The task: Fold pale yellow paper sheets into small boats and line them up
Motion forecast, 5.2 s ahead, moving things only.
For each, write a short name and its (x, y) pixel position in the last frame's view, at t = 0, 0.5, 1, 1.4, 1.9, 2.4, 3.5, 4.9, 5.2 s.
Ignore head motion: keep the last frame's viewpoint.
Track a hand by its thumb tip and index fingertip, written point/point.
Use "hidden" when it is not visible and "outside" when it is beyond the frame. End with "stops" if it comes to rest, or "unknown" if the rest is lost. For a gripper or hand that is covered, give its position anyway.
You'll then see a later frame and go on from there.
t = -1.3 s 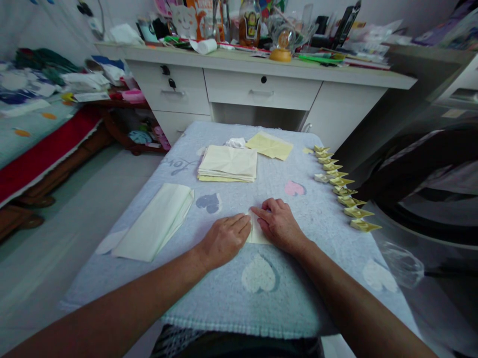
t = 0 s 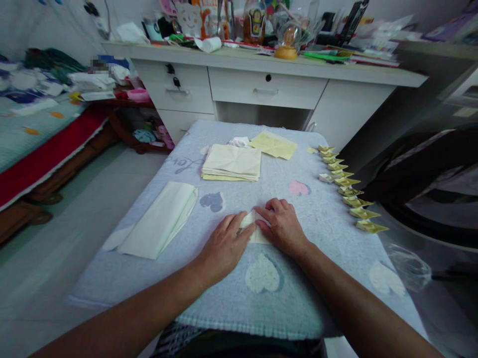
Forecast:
left hand: (245, 237)/(254, 225) (247, 238)/(252, 227) (247, 237)/(252, 229) (247, 238)/(252, 229) (244, 238)/(247, 233) (230, 244)/(238, 240) (243, 233)/(251, 223) (249, 244)/(255, 232) (251, 242)/(254, 238)
right hand: (258, 221)/(255, 209) (258, 221)/(254, 210) (258, 221)/(253, 210) (258, 221)/(253, 211) (257, 221)/(253, 211) (257, 221)/(253, 211) (257, 221)/(252, 211) (266, 220)/(266, 220) (264, 230)/(262, 228)

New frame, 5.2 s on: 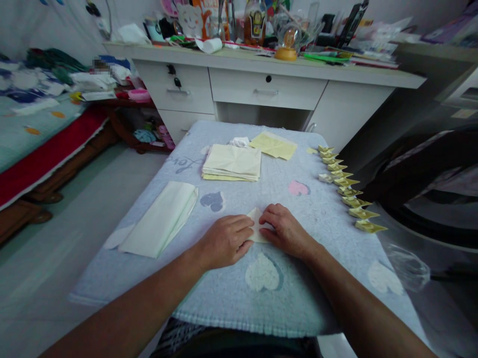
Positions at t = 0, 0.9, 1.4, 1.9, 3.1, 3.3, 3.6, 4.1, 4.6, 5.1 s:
pale yellow folded paper: (256, 228) (255, 227) (255, 226) (256, 227) (261, 227) (262, 226) (255, 225) (251, 226) stops
left hand: (251, 241)/(254, 237) (251, 244)/(251, 234) (249, 230)/(250, 232) (246, 223)/(242, 227) (249, 235)/(258, 231) (249, 235)/(259, 231) (249, 231)/(257, 231) (247, 227)/(244, 227) (234, 225)/(234, 217) (247, 227)/(242, 220)
right hand: (264, 229)/(262, 227) (268, 239)/(263, 232) (265, 230)/(267, 234) (266, 226)/(271, 230) (278, 223)/(282, 224) (281, 218)/(280, 218) (270, 230)/(264, 232) (255, 227)/(258, 228) stops

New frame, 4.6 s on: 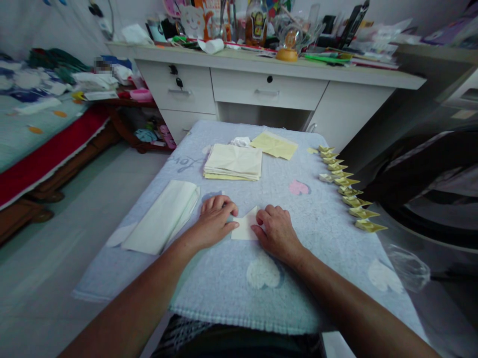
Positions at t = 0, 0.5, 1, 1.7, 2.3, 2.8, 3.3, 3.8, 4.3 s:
pale yellow folded paper: (247, 226) (251, 224) (257, 225) (255, 225) (261, 210) (266, 209) (283, 203) (255, 214) (254, 211)
left hand: (235, 223)/(235, 216) (248, 225)/(243, 218) (240, 225)/(241, 217) (236, 226)/(240, 219) (248, 215)/(246, 209) (254, 228)/(253, 206) (253, 229)/(251, 199) (243, 225)/(251, 223) (243, 219)/(242, 221)
right hand: (254, 227)/(259, 225) (253, 225)/(259, 224) (271, 227)/(278, 208) (265, 228)/(269, 217) (275, 210)/(279, 192) (269, 212)/(263, 205) (285, 206)/(285, 204) (268, 224)/(262, 220) (271, 220)/(268, 221)

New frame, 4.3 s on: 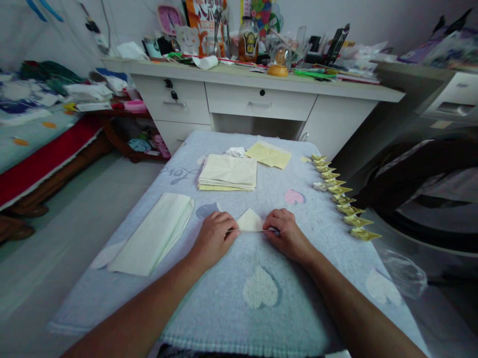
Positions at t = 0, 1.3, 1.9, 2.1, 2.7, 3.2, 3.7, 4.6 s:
left hand: (239, 232)/(238, 234) (236, 223)/(230, 227) (234, 223)/(237, 218) (238, 228)/(245, 229) (242, 244)/(253, 230) (244, 244)/(254, 231) (228, 242)/(244, 231) (239, 248)/(242, 236)
right hand: (268, 232)/(264, 233) (271, 224)/(273, 228) (270, 224)/(273, 229) (270, 224)/(274, 229) (274, 224)/(274, 223) (270, 234)/(256, 229) (258, 241)/(249, 232) (245, 255)/(244, 231)

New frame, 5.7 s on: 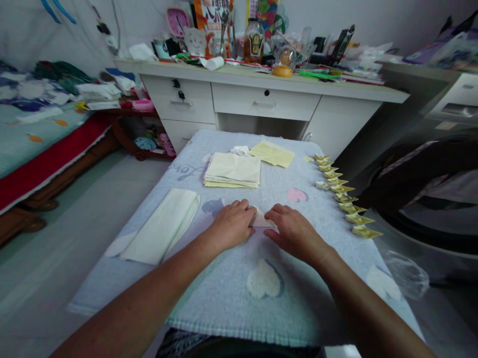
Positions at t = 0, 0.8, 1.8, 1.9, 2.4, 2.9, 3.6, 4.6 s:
pale yellow folded paper: (260, 219) (259, 215) (266, 209) (264, 211) (259, 215) (261, 214) (261, 225) (262, 228)
left hand: (252, 228)/(252, 220) (255, 222)/(256, 219) (253, 216)/(258, 209) (252, 217)/(257, 199) (258, 217)/(259, 198) (252, 204)/(257, 198) (257, 208)/(262, 210) (258, 208)/(256, 215)
right hand: (268, 231)/(267, 221) (265, 218)/(261, 218) (266, 217)/(267, 213) (265, 218)/(267, 215) (265, 220)/(263, 210) (269, 219)/(262, 211) (260, 219)/(260, 214) (265, 222)/(263, 219)

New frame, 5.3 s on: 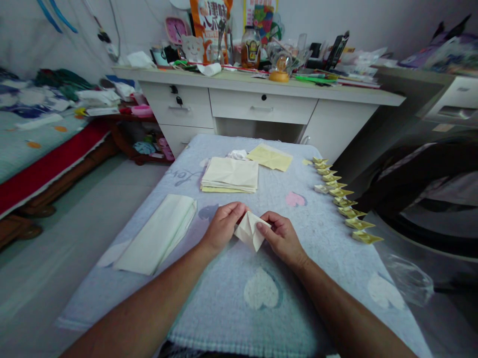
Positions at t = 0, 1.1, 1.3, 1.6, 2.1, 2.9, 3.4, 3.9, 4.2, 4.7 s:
pale yellow folded paper: (252, 230) (253, 228) (252, 229) (251, 229) (251, 233) (252, 233) (253, 229) (260, 213) stops
left hand: (246, 206)/(248, 217) (252, 214)/(250, 220) (253, 216)/(249, 219) (251, 213)/(249, 219) (254, 215)/(251, 223) (257, 218)/(252, 223) (253, 212)/(252, 209) (256, 219)/(256, 203) (255, 222)/(259, 213) (250, 221)/(257, 216)
right hand: (258, 224)/(259, 230) (259, 221)/(261, 230) (258, 221)/(260, 231) (259, 221)/(261, 231) (255, 223)/(259, 228) (255, 223)/(257, 230) (258, 219)/(261, 228) (262, 217)/(264, 211) stops

